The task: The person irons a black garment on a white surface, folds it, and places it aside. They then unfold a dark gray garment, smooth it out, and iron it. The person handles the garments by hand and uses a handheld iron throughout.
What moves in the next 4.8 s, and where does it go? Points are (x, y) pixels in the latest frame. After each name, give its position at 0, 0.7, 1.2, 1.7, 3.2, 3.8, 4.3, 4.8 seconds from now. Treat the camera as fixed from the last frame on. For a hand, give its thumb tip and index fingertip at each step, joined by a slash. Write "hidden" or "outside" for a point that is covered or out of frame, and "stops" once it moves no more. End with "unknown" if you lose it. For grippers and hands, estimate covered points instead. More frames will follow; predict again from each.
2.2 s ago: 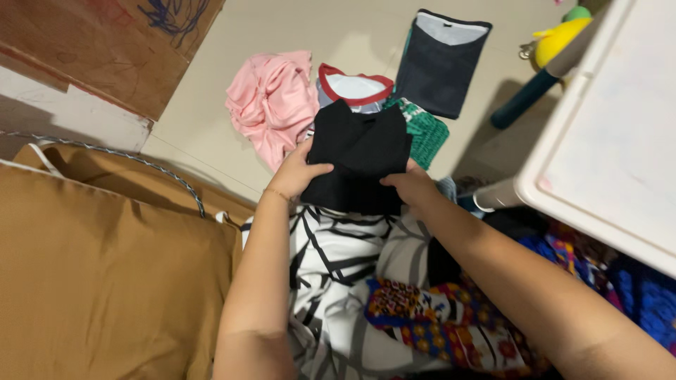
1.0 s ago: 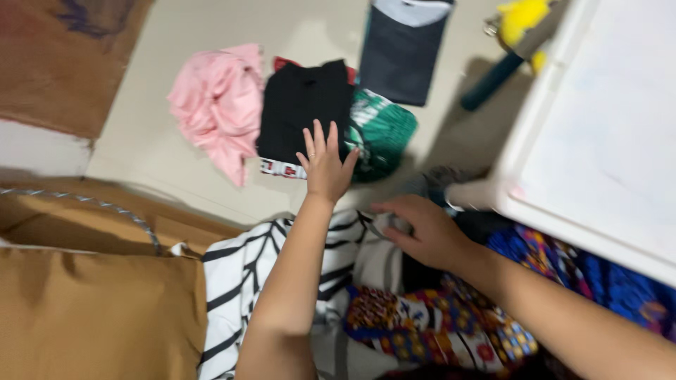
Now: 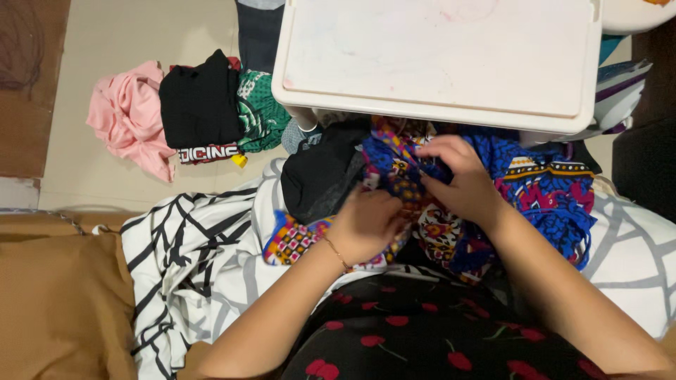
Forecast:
dark gray garment: (322, 174) (360, 172) (350, 180) (392, 147) (295, 157) (346, 148) (335, 178) (381, 141)
colorful patterned garment: (438, 216) (445, 236) (445, 236) (445, 236) (466, 237) (457, 225) (475, 240) (490, 302)
left hand: (401, 221)/(396, 215) (340, 176)/(335, 158) (331, 135)/(331, 128) (372, 128)/(355, 90) (188, 94)/(205, 96) (365, 231)/(397, 173) (312, 165)/(304, 139) (292, 120)/(274, 99)
right hand: (425, 180)/(421, 154) (411, 191)/(387, 182) (408, 207)/(394, 150) (420, 109)/(398, 103) (428, 219)/(410, 164) (391, 184)/(393, 185) (430, 220)/(413, 174) (453, 170)/(451, 128)

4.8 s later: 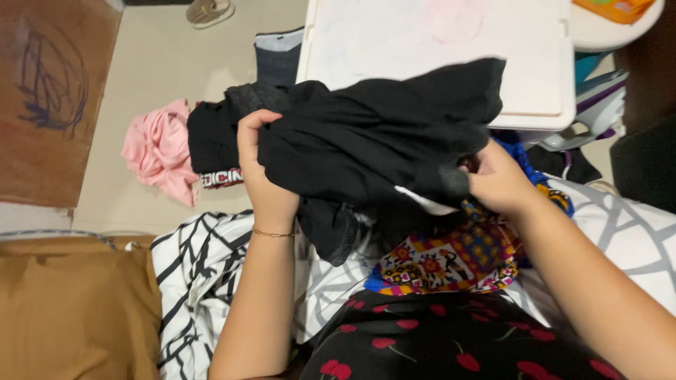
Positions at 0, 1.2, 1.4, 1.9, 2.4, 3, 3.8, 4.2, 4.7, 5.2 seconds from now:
dark gray garment: (375, 148) (442, 211) (438, 210) (407, 200) (425, 183) (441, 163) (466, 182) (443, 201) (432, 219) (450, 201)
left hand: (295, 137)/(279, 120) (412, 164)/(418, 148) (401, 167)/(399, 146) (358, 159)/(369, 133) (367, 175)/(377, 149) (343, 160)/(353, 117) (421, 229)/(426, 172) (368, 177)/(370, 164) (389, 148)/(389, 146) (367, 153)/(359, 124)
right hand: (446, 174)/(440, 136) (429, 173)/(425, 148) (445, 176)/(444, 168) (448, 204)/(439, 153) (477, 144)/(454, 129) (499, 154)/(483, 124) (537, 139)/(481, 132) (487, 178)/(488, 148) (435, 191)/(443, 162) (525, 139)/(487, 132)

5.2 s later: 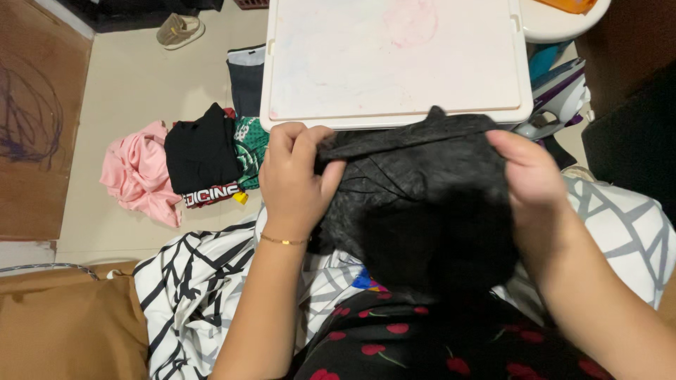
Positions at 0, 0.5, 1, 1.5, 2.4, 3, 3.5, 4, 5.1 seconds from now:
dark gray garment: (423, 201) (429, 204) (431, 192) (429, 204) (405, 203) (418, 207) (414, 212) (405, 219) (414, 212)
left hand: (337, 161)/(325, 134) (412, 202)/(407, 168) (324, 199)/(340, 155) (367, 184)/(368, 170) (318, 142)/(328, 140) (388, 197)/(397, 179) (356, 159)/(355, 165) (359, 130)/(367, 148) (376, 149)/(384, 139)
right hand: (487, 134)/(452, 130) (480, 132)/(444, 130) (545, 118)/(499, 111) (518, 133)/(483, 124) (461, 146)/(444, 142) (475, 137)/(437, 129) (472, 159)/(479, 149) (398, 195)/(405, 177) (463, 165)/(469, 156)

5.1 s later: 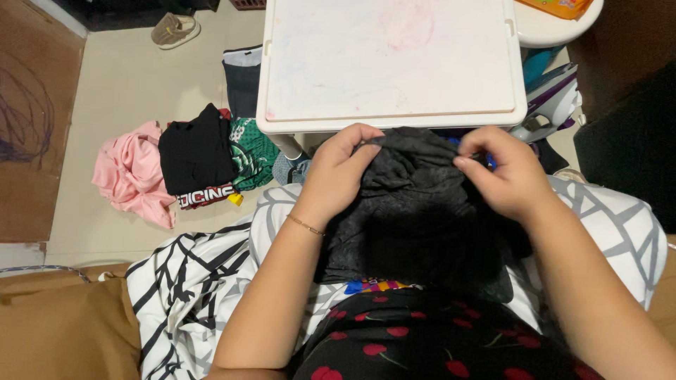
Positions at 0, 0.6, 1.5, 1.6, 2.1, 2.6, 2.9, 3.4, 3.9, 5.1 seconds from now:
dark gray garment: (412, 211) (405, 203) (436, 209) (441, 214) (430, 220) (420, 205) (412, 204) (394, 188) (420, 188) (413, 183)
left hand: (374, 147)/(382, 138) (330, 125)/(341, 114) (417, 231)/(421, 217) (419, 242)/(419, 227) (421, 218)/(429, 206) (382, 230)/(388, 204) (359, 205)/(347, 193) (365, 142)/(327, 92) (350, 180)/(356, 158) (337, 177)/(339, 164)
right hand: (461, 164)/(467, 155) (446, 185)/(456, 173) (478, 210)/(489, 195) (479, 204)/(489, 194) (434, 189)/(426, 171) (470, 138)/(476, 130) (494, 119)/(490, 125) (427, 198)/(434, 166) (523, 149)/(491, 122) (458, 202)/(455, 198)

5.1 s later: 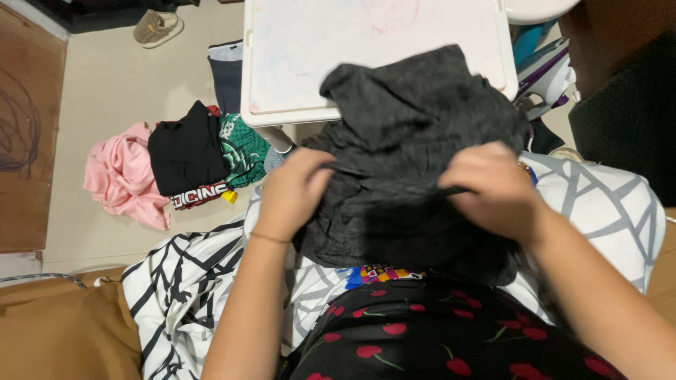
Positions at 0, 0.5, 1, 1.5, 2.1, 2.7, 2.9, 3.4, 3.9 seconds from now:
dark gray garment: (407, 174) (385, 171) (381, 171) (393, 176) (378, 176) (370, 158) (393, 177) (395, 177) (391, 190)
left hand: (331, 171)/(332, 158) (250, 162)/(243, 141) (351, 181)/(353, 151) (346, 205)/(360, 182) (275, 159)/(289, 132) (406, 210)/(416, 207) (360, 174)/(349, 141) (355, 165)/(353, 154) (377, 181)/(367, 176)
right hand: (454, 192)/(450, 187) (529, 155)/(524, 143) (401, 183)/(395, 152) (468, 127)/(480, 115) (417, 184)/(405, 171) (475, 112)/(434, 109) (488, 110)/(447, 108) (504, 116)/(474, 113) (412, 178)/(393, 169)

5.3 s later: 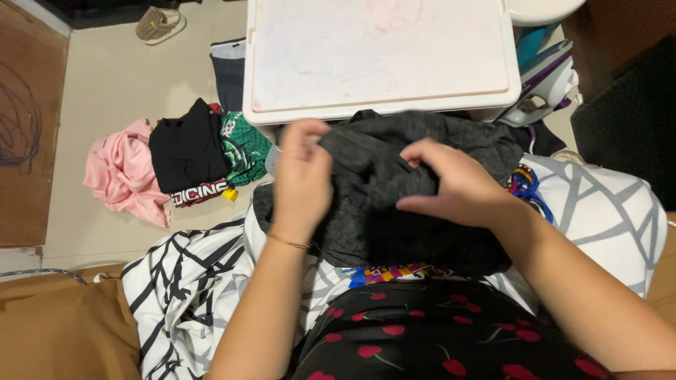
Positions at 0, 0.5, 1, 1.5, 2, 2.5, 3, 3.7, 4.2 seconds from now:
dark gray garment: (386, 188) (376, 190) (400, 144) (381, 182) (404, 199) (376, 185) (383, 181) (349, 181) (393, 188)
left hand: (329, 143)/(329, 132) (303, 145)/(303, 132) (332, 140)/(346, 131) (244, 123)/(247, 126) (387, 187)/(390, 152) (247, 152)/(240, 140) (293, 169)/(296, 121) (231, 176)/(209, 129) (374, 197)/(377, 159)
right hand: (410, 197)/(409, 164) (419, 164)/(418, 164) (370, 186)/(368, 173) (427, 194)/(438, 173) (412, 169)/(416, 152) (445, 163)/(447, 154) (459, 129)/(467, 110) (391, 226)/(378, 175) (442, 167)/(441, 159)

